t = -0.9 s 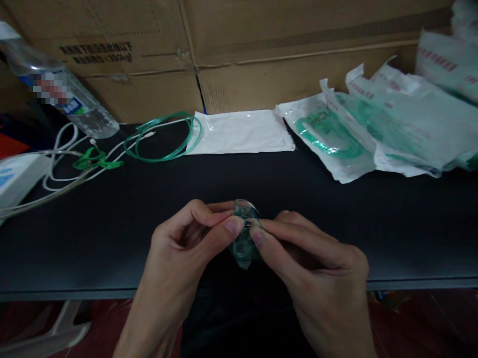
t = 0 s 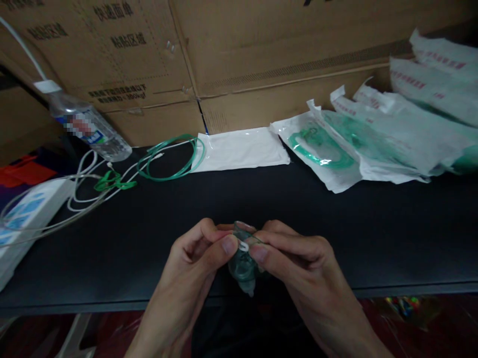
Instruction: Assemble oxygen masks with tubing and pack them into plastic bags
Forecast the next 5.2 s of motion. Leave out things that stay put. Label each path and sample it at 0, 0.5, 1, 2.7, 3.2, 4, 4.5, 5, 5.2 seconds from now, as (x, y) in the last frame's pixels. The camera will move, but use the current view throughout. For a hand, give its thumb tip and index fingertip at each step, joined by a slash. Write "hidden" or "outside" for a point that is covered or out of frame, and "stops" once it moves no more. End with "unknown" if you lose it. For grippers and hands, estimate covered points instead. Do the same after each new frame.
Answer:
clear green oxygen mask: (243, 259) (244, 235) (246, 251) hidden hidden (297, 237) (297, 230) (292, 228) (293, 225)
green elastic strap: (114, 182) (114, 182) (114, 182) (114, 182) (56, 159) (221, 209) (230, 215) (227, 214) (226, 215)
left hand: (237, 236)/(224, 256) (238, 230)/(234, 216) (248, 260)/(245, 234) (181, 215)/(181, 191) (30, 130)/(43, 147) (170, 222)/(170, 219) (233, 180)/(233, 174) (239, 170)/(249, 172) (251, 174)/(261, 180)
right hand: (248, 249)/(237, 242) (253, 238)/(241, 232) (270, 281)/(247, 282) unknown

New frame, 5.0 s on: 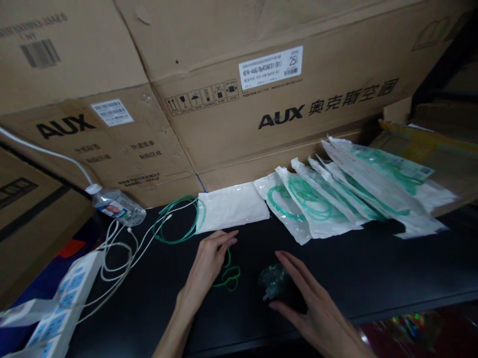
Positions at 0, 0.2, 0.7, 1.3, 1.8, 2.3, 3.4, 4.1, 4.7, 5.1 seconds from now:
clear green oxygen mask: (273, 281) (274, 279) (263, 274) (269, 297) (267, 303) (266, 296) (265, 276) (261, 283) (258, 281) (252, 282)
green elastic strap: (229, 273) (228, 276) (236, 276) (234, 292) (237, 281) (239, 279) (236, 272) (256, 297) (253, 299) (258, 294)
left hand: (233, 239)/(241, 236) (242, 243)/(249, 244) (248, 256)/(254, 259) (253, 303)/(263, 302) (254, 323)/(264, 320) (250, 315)/(264, 316) (256, 298)/(264, 294) (252, 301)/(265, 296) (251, 302)/(263, 296) (248, 299)/(259, 293)
right hand: (279, 295)/(276, 256) (277, 287)/(274, 266) (268, 285)/(265, 273) (275, 312)/(266, 317) (273, 322)/(267, 327) (270, 313)/(263, 312) (272, 294)/(265, 295) (280, 301)/(272, 304) (270, 303)/(261, 302) (286, 301)/(284, 314)

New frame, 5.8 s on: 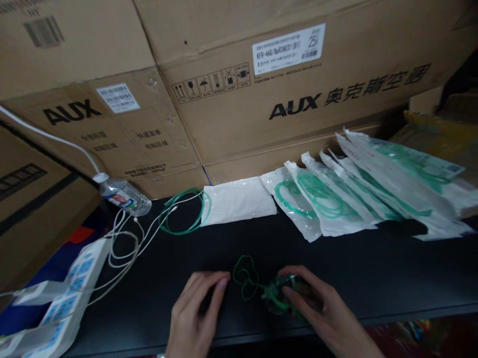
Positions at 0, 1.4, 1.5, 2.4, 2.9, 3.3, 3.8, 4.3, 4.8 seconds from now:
clear green oxygen mask: (281, 293) (286, 287) (282, 284) (289, 281) (280, 279) (280, 277) (281, 286) (278, 288) (275, 297)
green elastic strap: (247, 277) (248, 274) (239, 266) (254, 274) (266, 281) (270, 269) (279, 312) (272, 316) (263, 318)
left hand: (230, 288)/(237, 280) (222, 250)/(225, 244) (215, 251)/(215, 243) unknown
right hand: (283, 290)/(278, 280) (288, 284)/(274, 274) (285, 283)/(273, 275) (292, 275)/(280, 268) (290, 286)/(276, 272) (294, 294)/(281, 270) (298, 296)/(284, 276) (295, 299)/(281, 284) (289, 305)/(274, 288)

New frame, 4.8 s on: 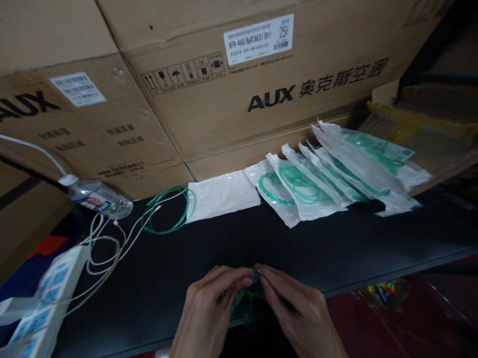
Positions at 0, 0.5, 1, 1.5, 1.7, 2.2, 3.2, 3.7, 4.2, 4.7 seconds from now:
clear green oxygen mask: (255, 280) (249, 284) (245, 284) (246, 289) (246, 288) (244, 280) (250, 280) (256, 281) (248, 281) (237, 276)
green elastic strap: (243, 301) (244, 302) (237, 305) (241, 312) (241, 311) (239, 302) (222, 271) (232, 264) (222, 251) (242, 280)
left hand: (243, 281)/(257, 276) (240, 277)/(244, 280) (229, 286)/(240, 275) (238, 283)/(246, 284) (238, 285)/(246, 283) (237, 286)/(246, 282) (249, 292)/(253, 277) (262, 301)/(264, 278) (249, 290)/(255, 283) (234, 291)/(242, 281)
right hand: (267, 286)/(253, 272) (262, 287)/(247, 276) (259, 287)/(245, 277) (258, 292)/(242, 280) (257, 290)/(242, 280) (264, 294)/(242, 277) (261, 290)/(251, 289) (265, 284)/(261, 293) (264, 286)/(259, 294) (279, 277)/(275, 281)

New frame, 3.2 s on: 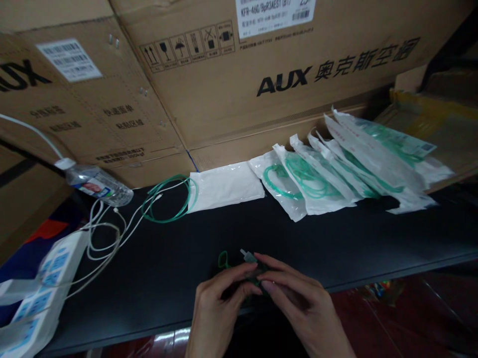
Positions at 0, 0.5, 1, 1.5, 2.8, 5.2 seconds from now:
clear green oxygen mask: (254, 272) (260, 273) (251, 273) (240, 267) (268, 266) hidden
green elastic strap: (224, 262) (235, 255) (225, 242) (245, 272) (254, 254) hidden
left hand: (252, 284)/(257, 269) (265, 293)/(267, 270) (251, 282)/(258, 275) (236, 282)/(245, 272) (258, 283)/(263, 261) (191, 191)/(185, 189)
right hand: (266, 283)/(255, 281) (269, 277)/(265, 286) (267, 279)/(262, 286) (283, 270)/(279, 275) (276, 272)/(264, 249) unknown

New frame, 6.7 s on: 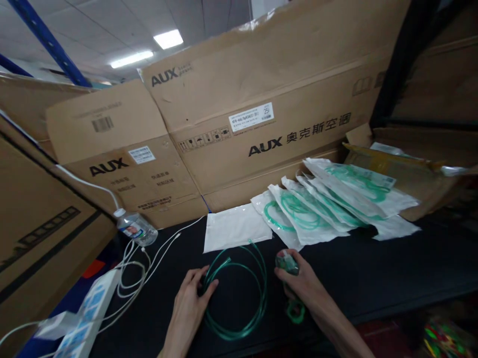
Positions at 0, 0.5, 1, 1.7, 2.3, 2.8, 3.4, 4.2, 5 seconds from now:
clear green oxygen mask: (288, 264) (269, 268) (265, 274) (279, 267) (274, 261) (267, 267) (263, 263) (257, 264) (263, 264)
green elastic strap: (295, 308) (278, 304) (276, 311) (272, 305) (272, 297) (270, 301) (264, 290) (271, 289) (259, 255)
coiled green oxygen tubing: (236, 292) (236, 307) (237, 305) (238, 298) (239, 286) (233, 282) (227, 284) (228, 300) (235, 312)
left hand: (215, 277)/(210, 266) (212, 282)/(219, 279) (222, 267)/(226, 269) (236, 255)/(242, 253) (245, 252)/(251, 250) (245, 261)/(250, 259) (245, 263)/(250, 263) (238, 264)/(247, 270) (209, 298)/(216, 284)
right hand: (272, 263)/(277, 259) (269, 273)/(259, 268) (264, 279)/(253, 275) (260, 270)/(262, 253) (260, 266)/(258, 257) (257, 271)/(255, 272) (252, 262)/(258, 274) (256, 268)/(247, 264) (269, 286)/(250, 275)

